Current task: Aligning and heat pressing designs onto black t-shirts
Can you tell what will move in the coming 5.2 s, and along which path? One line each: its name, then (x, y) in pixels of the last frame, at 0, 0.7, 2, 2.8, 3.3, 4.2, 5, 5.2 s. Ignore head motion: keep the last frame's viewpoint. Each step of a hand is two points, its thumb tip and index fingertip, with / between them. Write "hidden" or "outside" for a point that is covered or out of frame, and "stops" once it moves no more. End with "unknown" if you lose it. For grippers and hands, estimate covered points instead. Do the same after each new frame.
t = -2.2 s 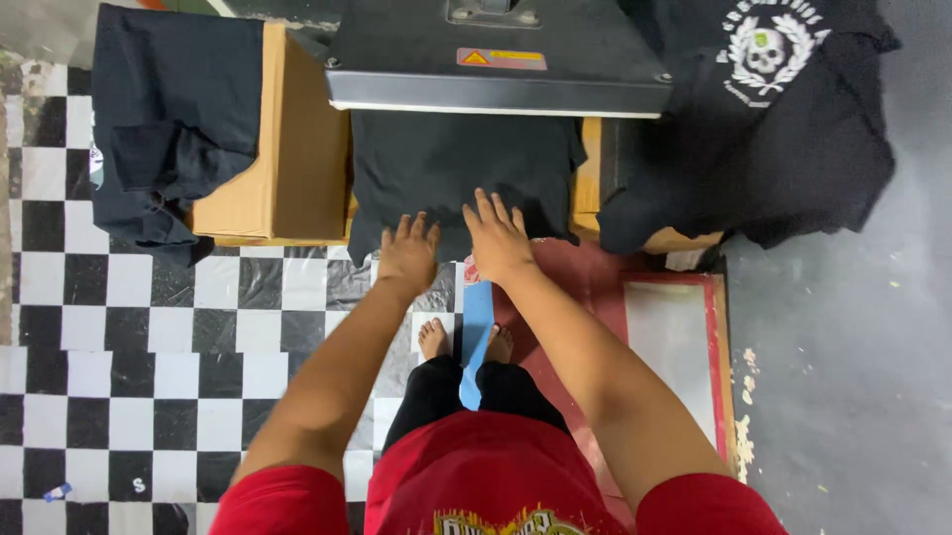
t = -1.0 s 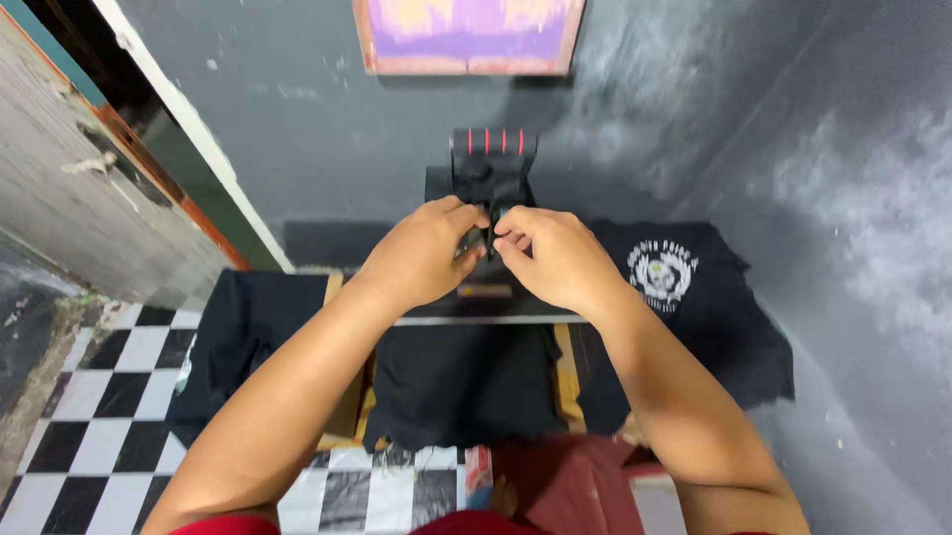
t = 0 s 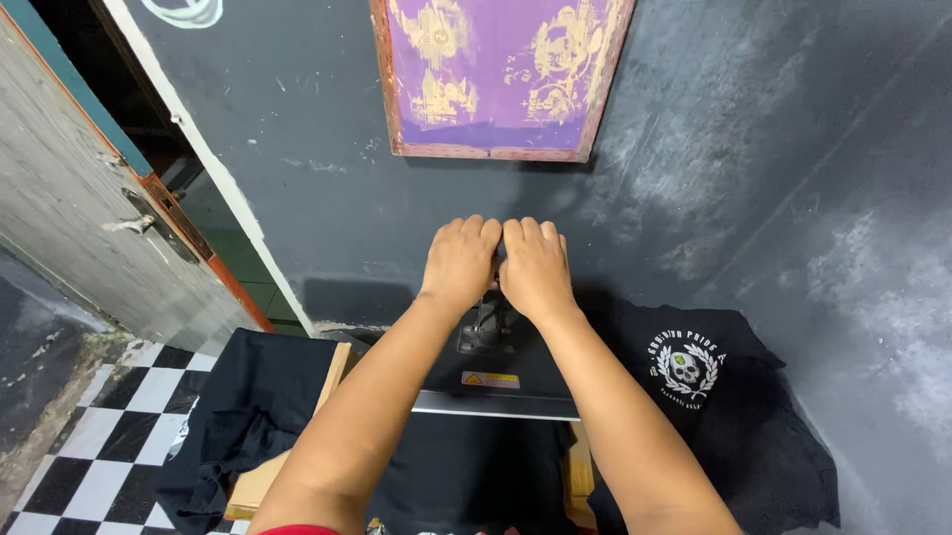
black heat press top plate with lever handle: (488, 330) (491, 353) (496, 380) stops
left hand: (489, 252)/(487, 242) (495, 315)/(494, 290) (477, 460)/(480, 465) (473, 450)/(477, 462) stops
right hand: (510, 254)/(513, 244) (510, 325)/(506, 294) (505, 462)/(506, 464) (502, 469)/(503, 463) stops

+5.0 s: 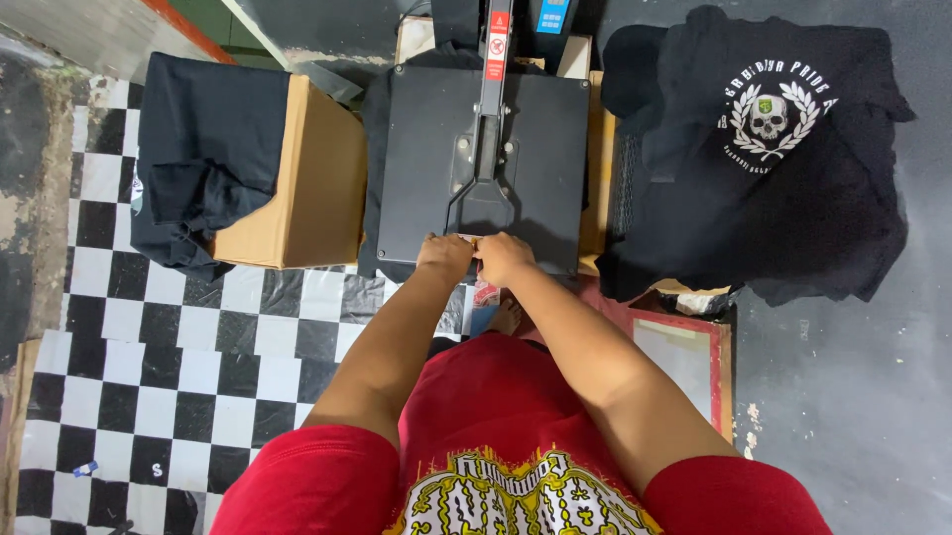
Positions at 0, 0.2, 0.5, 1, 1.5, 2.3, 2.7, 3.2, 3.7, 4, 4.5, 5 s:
black heat press top plate with lever handle: (485, 166) (485, 166) (483, 167) (484, 166) (482, 161) (482, 146) (472, 114) (469, 103) (471, 89) (466, 96) (502, 196) (502, 196)
left hand: (450, 249)/(455, 254) (450, 252)/(457, 259) (450, 250)/(455, 258) (449, 252)/(455, 259) (454, 264)/(458, 255) (452, 254)/(447, 221) (412, 68)/(410, 28) outside outside outside (389, 30)/outside (399, 244)/(384, 207)
right hand: (482, 274)/(483, 259) (480, 276)/(481, 260) (476, 279)/(480, 261) (476, 279)/(477, 261) (479, 271)/(476, 252) (481, 253)/(480, 219) (469, 79)/(475, 26) outside outside outside outside (489, 227)/(493, 190)

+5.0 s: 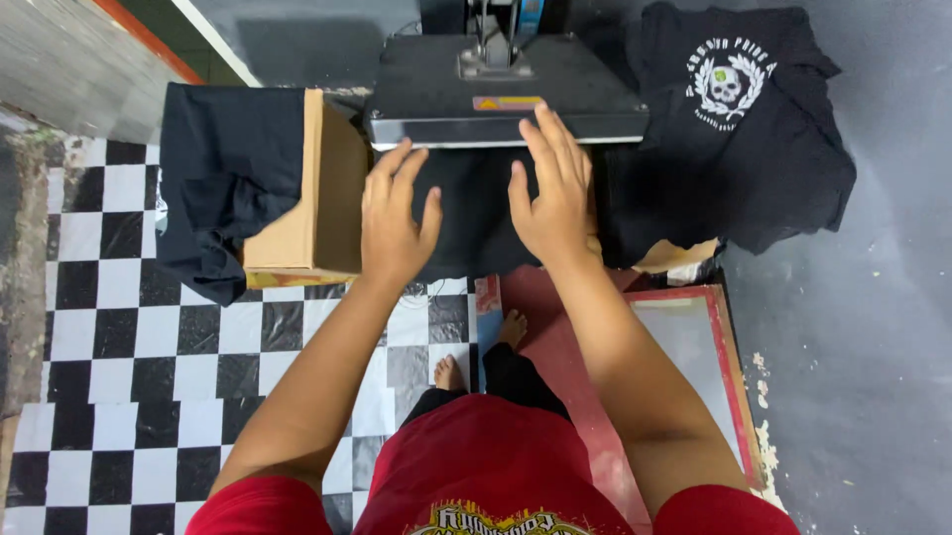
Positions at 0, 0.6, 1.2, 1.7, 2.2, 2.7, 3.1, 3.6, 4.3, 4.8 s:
black t-shirt with INDONESIA GELAP print: (473, 208) (473, 208) (506, 208) (504, 215) (490, 233) (488, 226) (497, 231) (489, 234) (482, 200) (479, 218)
left hand: (437, 190)/(428, 149) (462, 297)/(462, 252) (408, 252)/(386, 242) (400, 272)/(381, 268) (447, 289)/(434, 264) (454, 249)/(449, 224) (434, 284)/(411, 263) (426, 334)/(401, 284) (420, 261)/(406, 224) (413, 275)/(419, 240)
right hand: (514, 160)/(519, 119) (486, 288)/(484, 247) (518, 242)/(545, 227) (528, 261)/(543, 252) (489, 265)/(497, 239) (490, 243)/(501, 222) (517, 267)/(538, 246) (517, 330)/(536, 273) (529, 251)/(538, 216) (521, 262)/(527, 228)

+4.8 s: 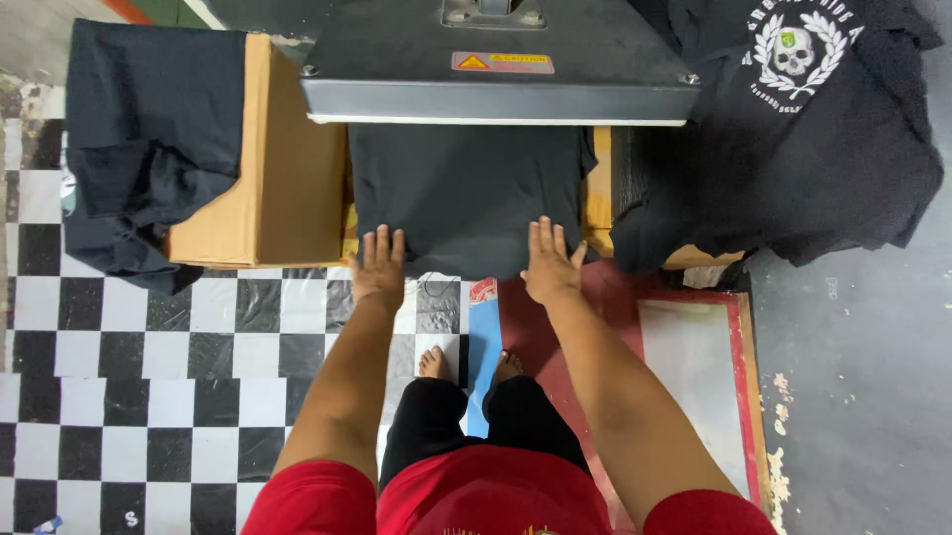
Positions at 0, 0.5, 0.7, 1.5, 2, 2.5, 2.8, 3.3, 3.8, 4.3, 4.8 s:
black heat press top plate with lever handle: (498, 45) (498, 45) (498, 45) (498, 45) (495, 43) outside (473, 49) (480, 77) (474, 136) (492, 138) (490, 141)
left hand: (389, 277)/(396, 233) (438, 309)/(433, 250) (437, 332)/(435, 268) (492, 314)/(483, 227) outside outside outside outside (470, 245)/(490, 180) (468, 244)/(476, 251) (469, 244)/(476, 255)
right hand: (526, 270)/(536, 224) (480, 305)/(489, 250) (477, 331)/(485, 271) (571, 317)/(566, 288) outside outside outside outside (512, 230)/(500, 181) (510, 255)/(515, 251) (510, 246)/(508, 250)

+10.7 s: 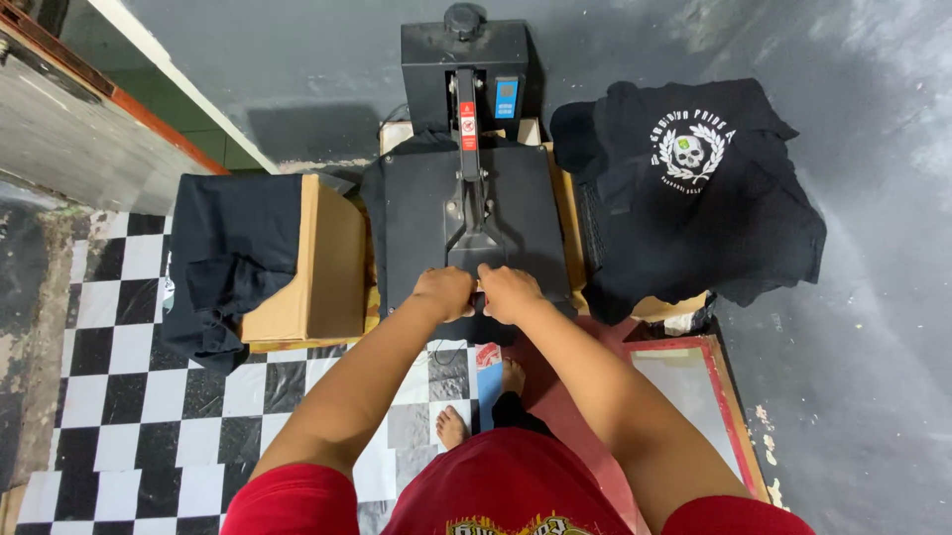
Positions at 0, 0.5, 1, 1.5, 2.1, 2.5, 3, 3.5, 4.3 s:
black heat press top plate with lever handle: (473, 223) (474, 222) (469, 178) (463, 179) (479, 174) stops
black t-shirt with INDONESIA GELAP print: (376, 238) (376, 238) (376, 238) (376, 238) (376, 238) (376, 238) (376, 238) (473, 268) (460, 262)
left hand: (470, 313)/(461, 301) (474, 239)/(467, 222) (448, 64)/(428, 37) (434, 70)/(420, 37) (414, 188)/(417, 128) (427, 329)/(431, 304) (463, 346)/(457, 310) (427, 331)/(433, 292) (400, 322)/(386, 308)
right hand: (491, 311)/(488, 281) (495, 243)/(496, 216) (483, 67)/(496, 27) (471, 64)/(485, 30) (507, 154)/(512, 87) (495, 294)/(492, 265) (480, 322)/(488, 288) (512, 301)/(521, 278) (524, 309)/(534, 292)

